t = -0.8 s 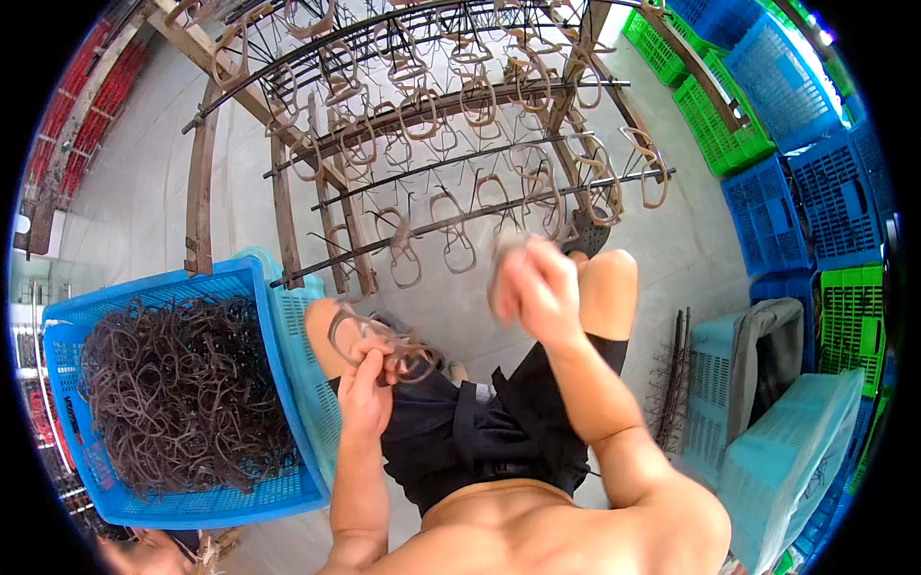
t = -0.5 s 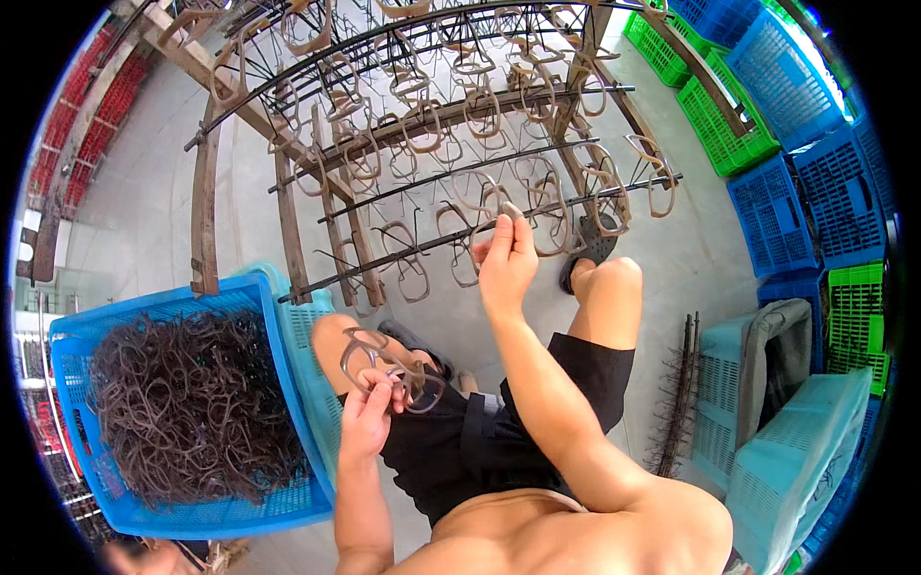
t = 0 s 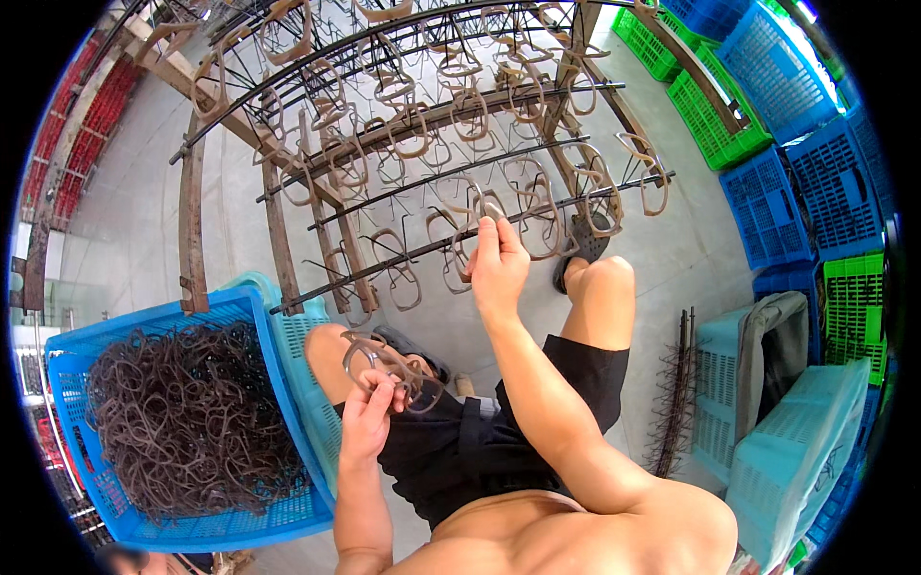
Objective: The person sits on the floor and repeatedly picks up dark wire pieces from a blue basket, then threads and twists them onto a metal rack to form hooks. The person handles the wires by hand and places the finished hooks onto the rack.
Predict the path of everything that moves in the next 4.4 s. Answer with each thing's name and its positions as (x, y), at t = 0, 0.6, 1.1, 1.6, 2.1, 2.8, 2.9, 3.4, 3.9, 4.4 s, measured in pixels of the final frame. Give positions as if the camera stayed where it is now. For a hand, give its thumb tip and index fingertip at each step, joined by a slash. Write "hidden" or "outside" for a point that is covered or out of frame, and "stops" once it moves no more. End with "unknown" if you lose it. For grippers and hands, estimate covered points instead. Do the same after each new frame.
bunch of brown eyeglass frames: (390, 369) (381, 360) (374, 359) (336, 360) (332, 383) (332, 383) (331, 383) stops
brown eyeglass frame: (471, 204) (474, 219) (454, 225) (405, 231) (403, 231) (403, 232) (402, 231) (405, 229) (387, 234) (385, 234)
left hand: (384, 386)/(390, 385) (387, 381)/(383, 380) (369, 373)/(370, 371) (356, 379)/(340, 353) (334, 399)/(331, 394) (333, 397)/(332, 393) (331, 398)/(332, 394) (331, 399)/(329, 395) (326, 400)/(327, 396) (309, 399)/(316, 396)
right hand: (485, 223)/(477, 233) (469, 227)/(465, 231) (459, 274)/(475, 249) (432, 261)/(429, 241) (429, 260)/(420, 260) (426, 257)/(415, 264) (426, 255)/(415, 264) (427, 254)/(419, 260) (406, 257)/(405, 246) (408, 256)/(404, 255)

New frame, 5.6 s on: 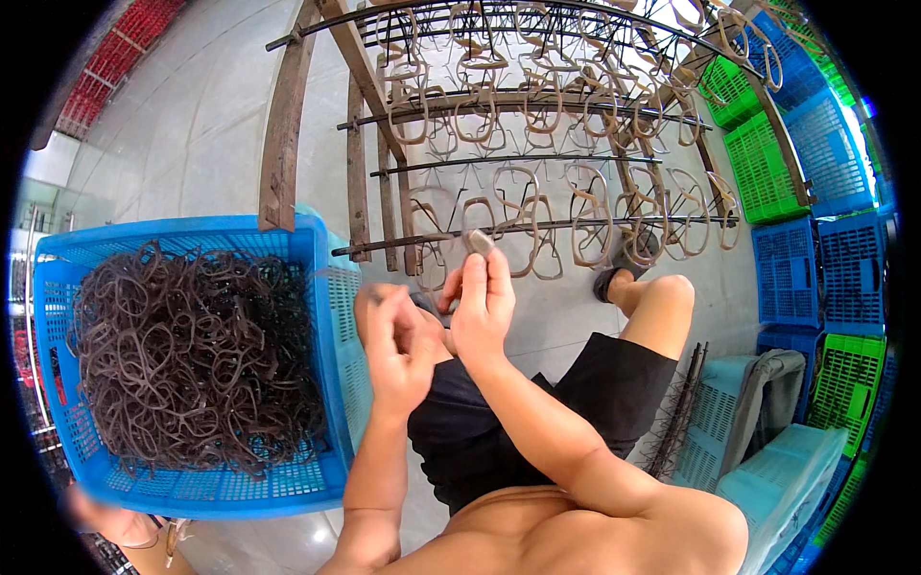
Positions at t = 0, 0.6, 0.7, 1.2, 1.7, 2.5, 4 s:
bunch of brown eyeglass frames: (383, 305) (351, 236) (350, 238) (362, 239) (367, 243) (371, 232) (319, 204)
brown eyeglass frame: (471, 253) (462, 207) (464, 208) (450, 204) (426, 212) (437, 215) (575, 212)
left hand: (429, 327)/(412, 295) (415, 239)/(409, 236) (413, 238)/(408, 236) (410, 246)/(411, 242) (404, 249)/(410, 245) (415, 241)/(417, 246) (375, 242)/(363, 224)
right hand: (465, 259)/(457, 251) (471, 230)/(466, 237) (470, 230)/(467, 233) (461, 227)/(454, 232) (436, 240)/(439, 221) (442, 254)/(451, 224) (587, 369)/(583, 356)

